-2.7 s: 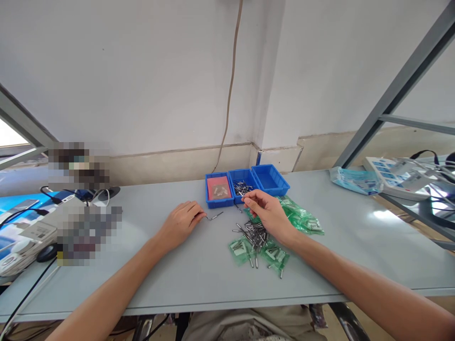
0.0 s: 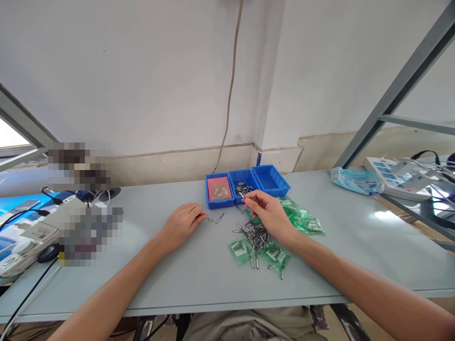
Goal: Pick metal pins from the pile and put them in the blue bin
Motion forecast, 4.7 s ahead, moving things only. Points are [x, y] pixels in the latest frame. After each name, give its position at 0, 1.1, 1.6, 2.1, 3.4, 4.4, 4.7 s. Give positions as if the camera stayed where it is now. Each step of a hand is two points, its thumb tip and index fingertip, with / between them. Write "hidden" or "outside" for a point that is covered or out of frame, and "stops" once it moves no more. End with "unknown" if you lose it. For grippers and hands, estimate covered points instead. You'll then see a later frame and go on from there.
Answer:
metal pin: [220, 218] [220, 218] [220, 218] [220, 218] [220, 218] [229, 223] [232, 225]
left hand: [205, 215]/[203, 220] [206, 216]/[204, 220] [206, 218]/[204, 222] [208, 219]/[204, 222] [207, 218]/[211, 220] stops
right hand: [246, 199]/[244, 202] [245, 198]/[250, 207] [245, 201]/[241, 200] [241, 216]/[236, 215] [242, 217]/[239, 223] [243, 219]/[229, 221] [241, 218]/[238, 225]

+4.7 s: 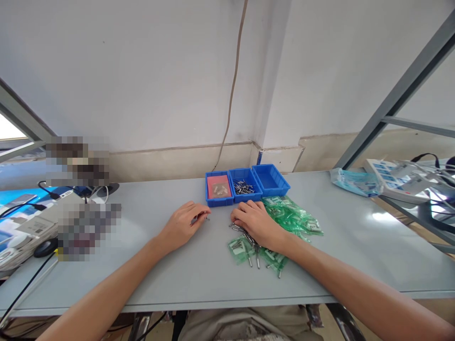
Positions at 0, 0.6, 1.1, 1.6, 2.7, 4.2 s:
metal pin: [231, 224] [233, 218] [234, 215] [233, 212] stops
right hand: [240, 217]/[236, 223] [239, 212]/[239, 218] [241, 211]/[239, 217] [240, 211]/[237, 216] [241, 209]/[240, 216] [241, 210]/[244, 216]

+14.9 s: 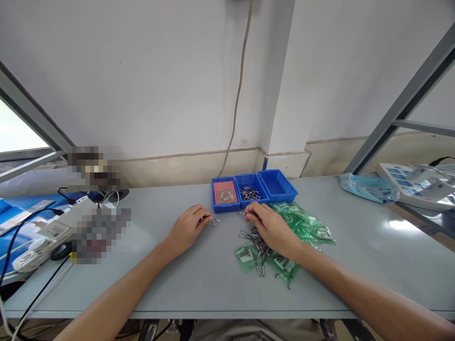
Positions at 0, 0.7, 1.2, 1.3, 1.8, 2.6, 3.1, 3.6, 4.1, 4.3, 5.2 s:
metal pin: [216, 222] [215, 222] [213, 223] [213, 223] [213, 221] [210, 220] [207, 228] [208, 220] stops
metal pin: [242, 213] [242, 215] [243, 209] [244, 208] [244, 205] [247, 202] [248, 202] [248, 203] hidden hidden hidden
left hand: [212, 216]/[211, 221] [212, 217]/[211, 222] [212, 217]/[209, 223] [212, 217]/[209, 223] [211, 216]/[210, 221] [208, 213]/[203, 223] [207, 214]/[198, 226] [205, 211]/[200, 223] stops
right hand: [251, 213]/[248, 218] [251, 213]/[248, 217] [250, 211]/[247, 216] [249, 210]/[246, 215] [247, 211]/[250, 211] [250, 205]/[248, 210] [251, 205]/[249, 211] [248, 208]/[252, 211] [241, 232]/[243, 238] stops

